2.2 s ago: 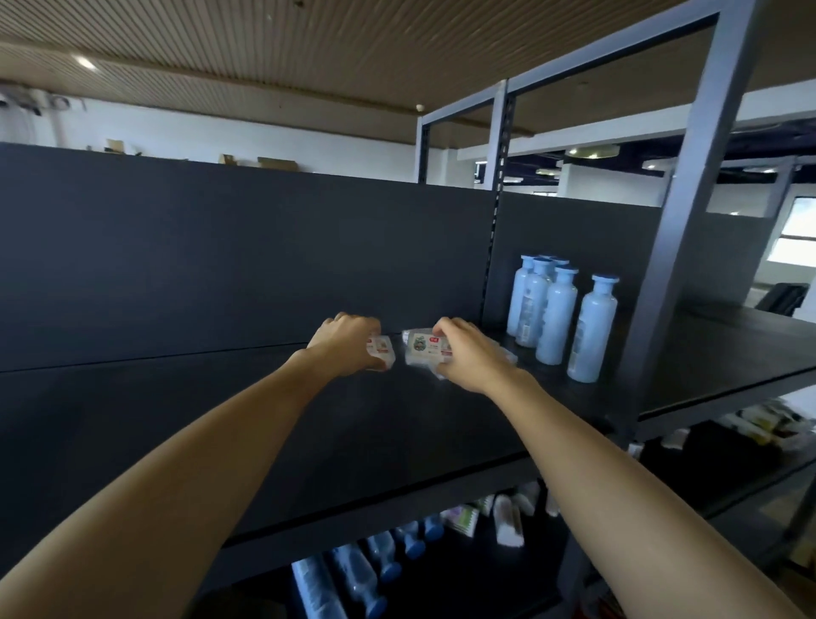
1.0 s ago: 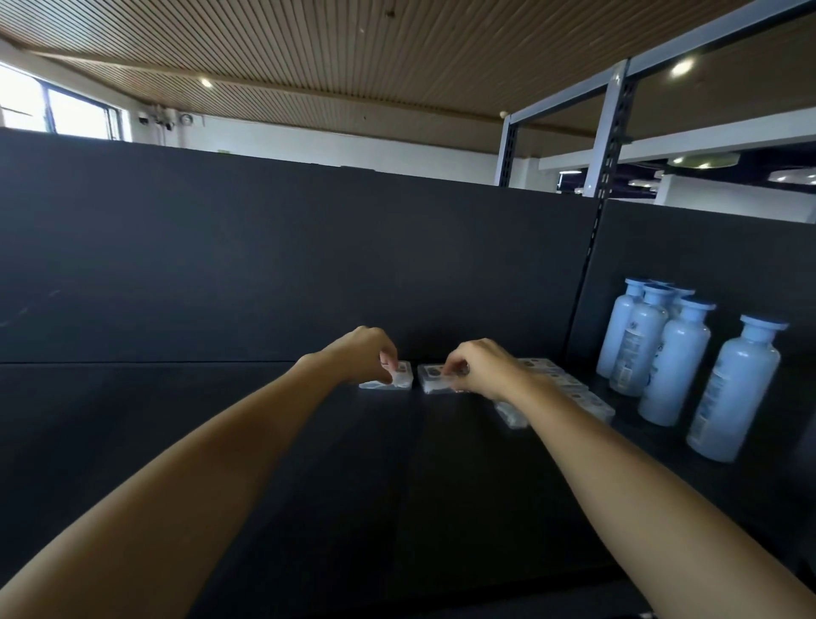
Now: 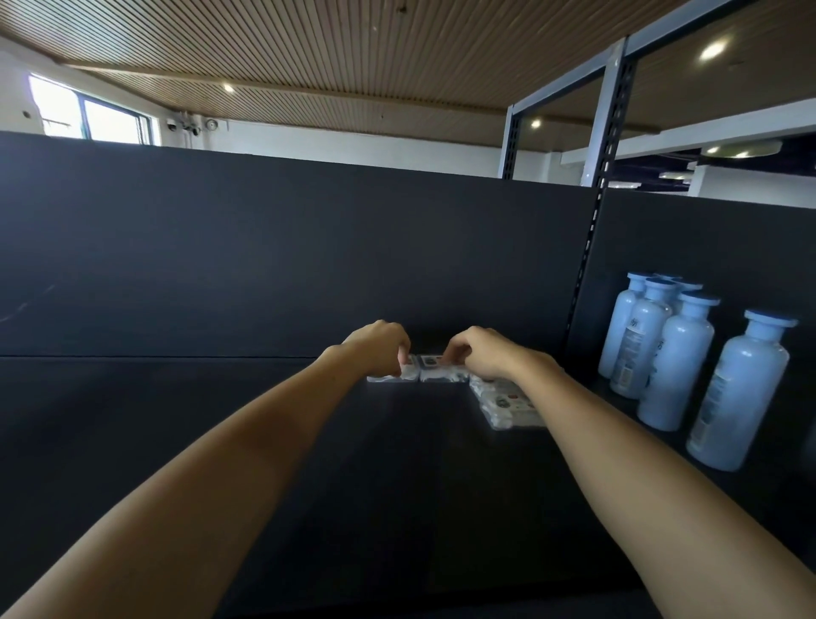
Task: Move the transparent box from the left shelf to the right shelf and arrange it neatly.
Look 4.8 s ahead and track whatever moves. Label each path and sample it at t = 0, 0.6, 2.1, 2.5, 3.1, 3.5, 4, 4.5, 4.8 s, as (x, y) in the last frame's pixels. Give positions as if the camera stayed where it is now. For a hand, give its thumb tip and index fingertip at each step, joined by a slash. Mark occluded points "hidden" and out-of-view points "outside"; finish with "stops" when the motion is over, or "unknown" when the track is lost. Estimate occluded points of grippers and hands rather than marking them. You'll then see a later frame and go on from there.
left hand: (392, 369)/(403, 369) (355, 362)/(358, 356) unknown
right hand: (478, 357)/(443, 359) (429, 355)/(417, 352) unknown

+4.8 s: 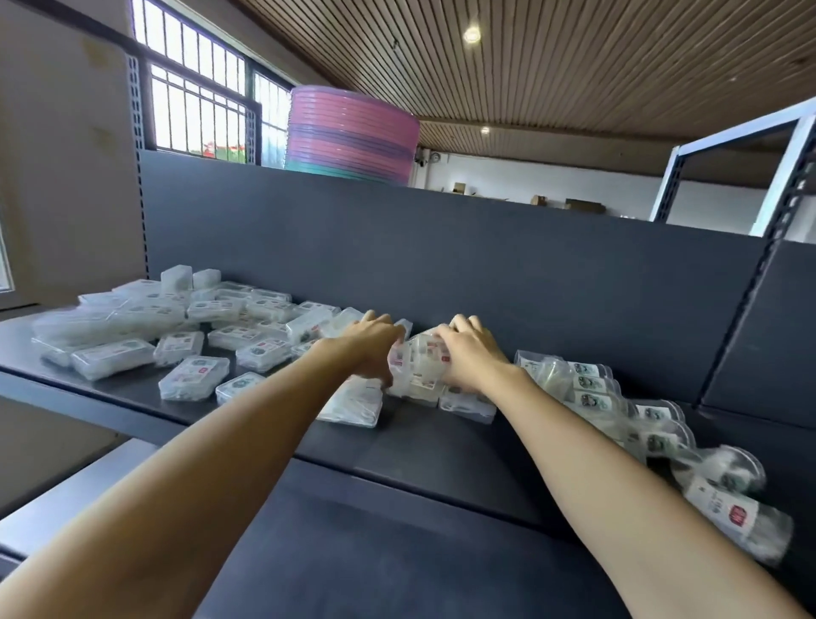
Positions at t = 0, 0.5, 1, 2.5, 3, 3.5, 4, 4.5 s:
small transparent plastic box: (402, 362) (465, 370) (780, 583) outside outside outside outside outside
small transparent plastic box: (430, 360) (510, 385) outside outside outside outside outside outside
left hand: (395, 384)/(402, 336) (461, 393)/(460, 342) (764, 616)/(764, 505) outside outside outside outside outside
right hand: (445, 368)/(439, 340) (508, 413)/(520, 368) outside outside outside outside outside outside

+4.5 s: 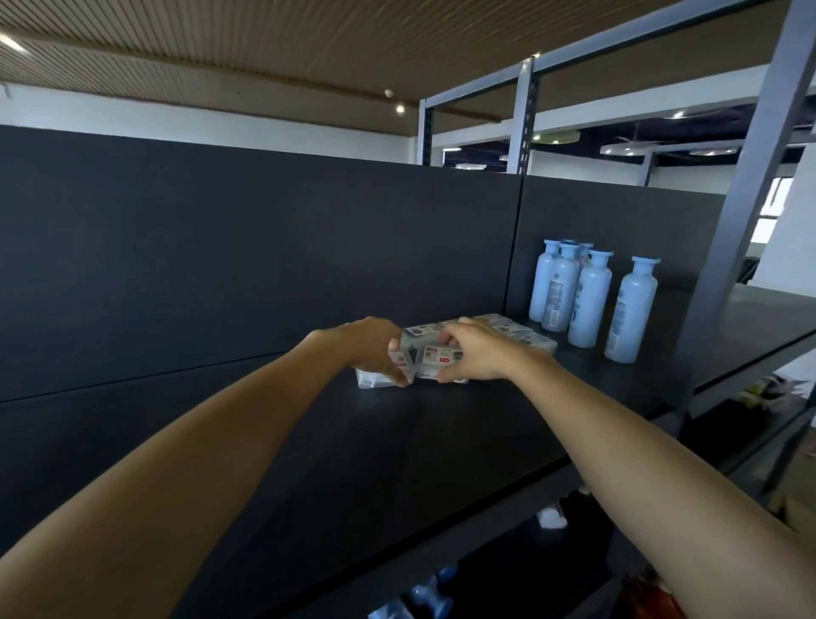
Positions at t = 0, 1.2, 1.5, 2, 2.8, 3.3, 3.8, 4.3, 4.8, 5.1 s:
small transparent plastic box: (385, 370) (406, 378) (410, 377) (424, 360) (454, 353) (440, 383) (416, 432) hidden hidden hidden
small transparent plastic box: (440, 360) (458, 369) (460, 367) (456, 352) (465, 349) (460, 377) (451, 427) hidden hidden hidden
left hand: (406, 385)/(396, 356) (396, 387)/(395, 360) (398, 384)/(395, 361) (409, 365)/(408, 349) (409, 361)/(402, 347) (317, 404)/(307, 380) outside unknown
right hand: (437, 377)/(439, 340) (478, 348)/(424, 347) (470, 378)/(431, 348) (447, 365)/(438, 342) (451, 357)/(430, 339) (359, 393)/(344, 355) outside unknown

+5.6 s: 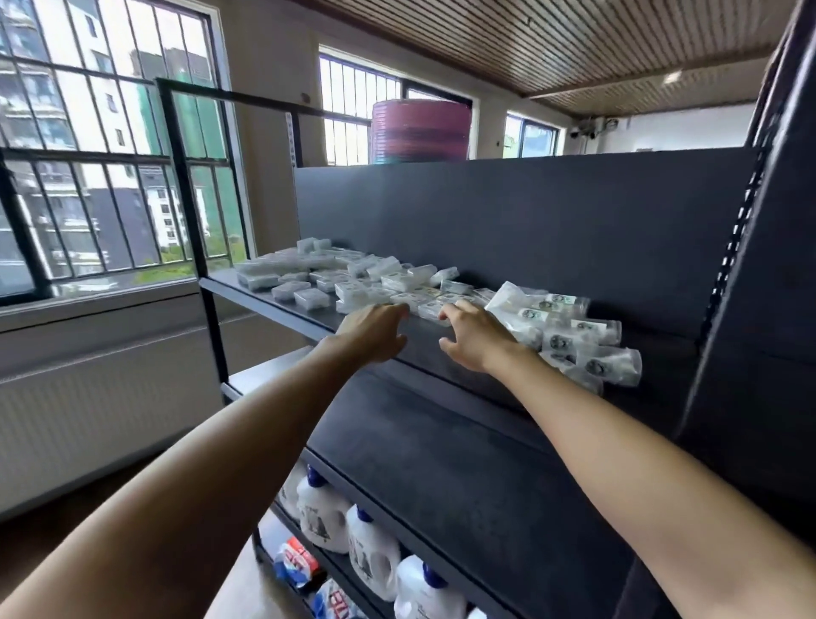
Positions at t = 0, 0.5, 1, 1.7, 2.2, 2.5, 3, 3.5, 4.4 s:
small transparent plastic box: hidden (412, 299) (418, 302) (418, 296) (430, 327) (478, 387) (725, 554) outside hidden
small transparent plastic box: hidden (428, 306) (428, 306) (438, 301) (453, 345) (518, 431) outside outside hidden
left hand: (405, 336)/(404, 317) (409, 308)/(415, 289) (412, 312)/(416, 298) (416, 311)/(418, 289) (423, 347)/(438, 309) (466, 412)/(493, 360) (709, 597)/(767, 499) outside unknown
right hand: (441, 338)/(443, 319) (428, 311)/(440, 299) (425, 317)/(438, 307) (433, 319)/(445, 285) (450, 370)/(468, 323) (514, 464)/(539, 395) outside outside unknown

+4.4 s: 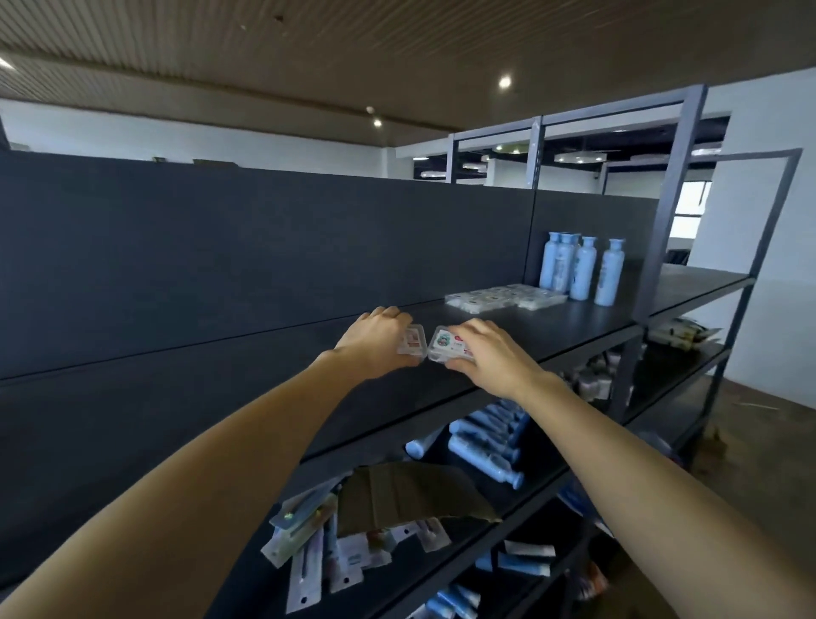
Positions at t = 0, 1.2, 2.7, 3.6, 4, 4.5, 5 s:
small transparent plastic box: (412, 342) (505, 316) (504, 311) (511, 311) (511, 311) (511, 311) hidden
small transparent plastic box: (449, 346) (534, 312) (525, 304) (534, 304) (534, 304) (534, 304) hidden
left hand: (421, 357)/(410, 316) (517, 323)/(497, 308) (508, 310)/(505, 303) (513, 305)/(501, 295) (515, 319)/(498, 306) (478, 381)/(447, 361) outside/(234, 612)
right hand: (446, 358)/(448, 322) (533, 320)/(527, 305) (521, 308)/(511, 301) (529, 302)/(510, 295) (524, 320)/(505, 305) (489, 375)/(461, 349) (343, 595)/(275, 542)

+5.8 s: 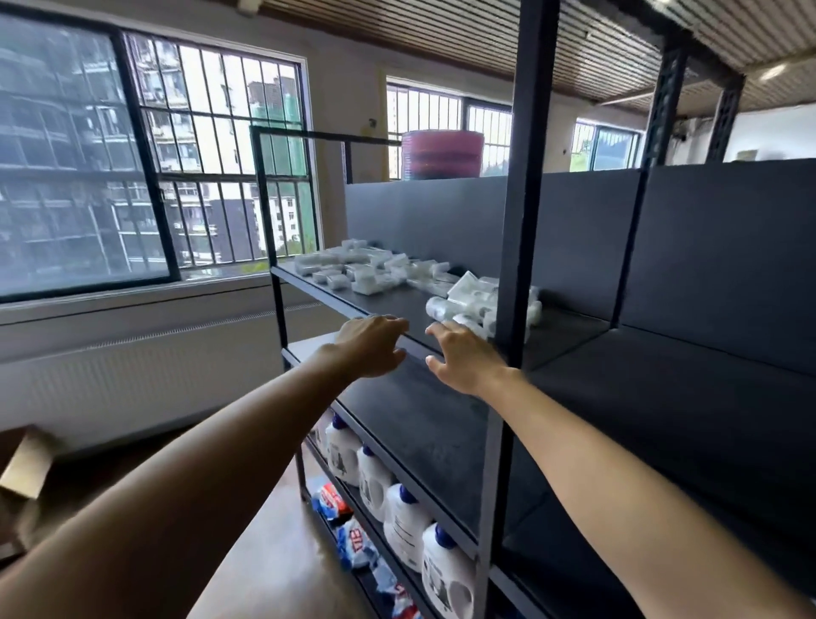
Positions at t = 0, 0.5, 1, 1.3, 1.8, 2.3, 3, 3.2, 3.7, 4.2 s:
small transparent plastic box: hidden hidden (414, 280) (414, 280) (414, 280) (421, 283) (416, 275) (410, 272) (405, 295) (428, 326)
small transparent plastic box: hidden hidden (450, 293) (450, 293) (450, 293) (452, 297) (450, 286) (448, 281) (440, 315) (472, 352)
left hand: (408, 346)/(410, 322) (379, 314)/(381, 299) (365, 289)/(364, 286) (377, 290)/(382, 281) (399, 278)/(404, 266) (408, 279)/(415, 267) (407, 284)/(418, 261) (400, 281)/(411, 258) (384, 307)/(404, 277) (402, 337)/(424, 303)
right hand: (427, 356)/(430, 331) (398, 325)/(402, 311) (384, 296)/(392, 287) (397, 293)/(405, 285) (414, 289)/(424, 279) (424, 292)/(425, 282) (417, 289)/(431, 268) (411, 282)/(423, 260) (391, 311)/(408, 284) (409, 349)/(430, 314)

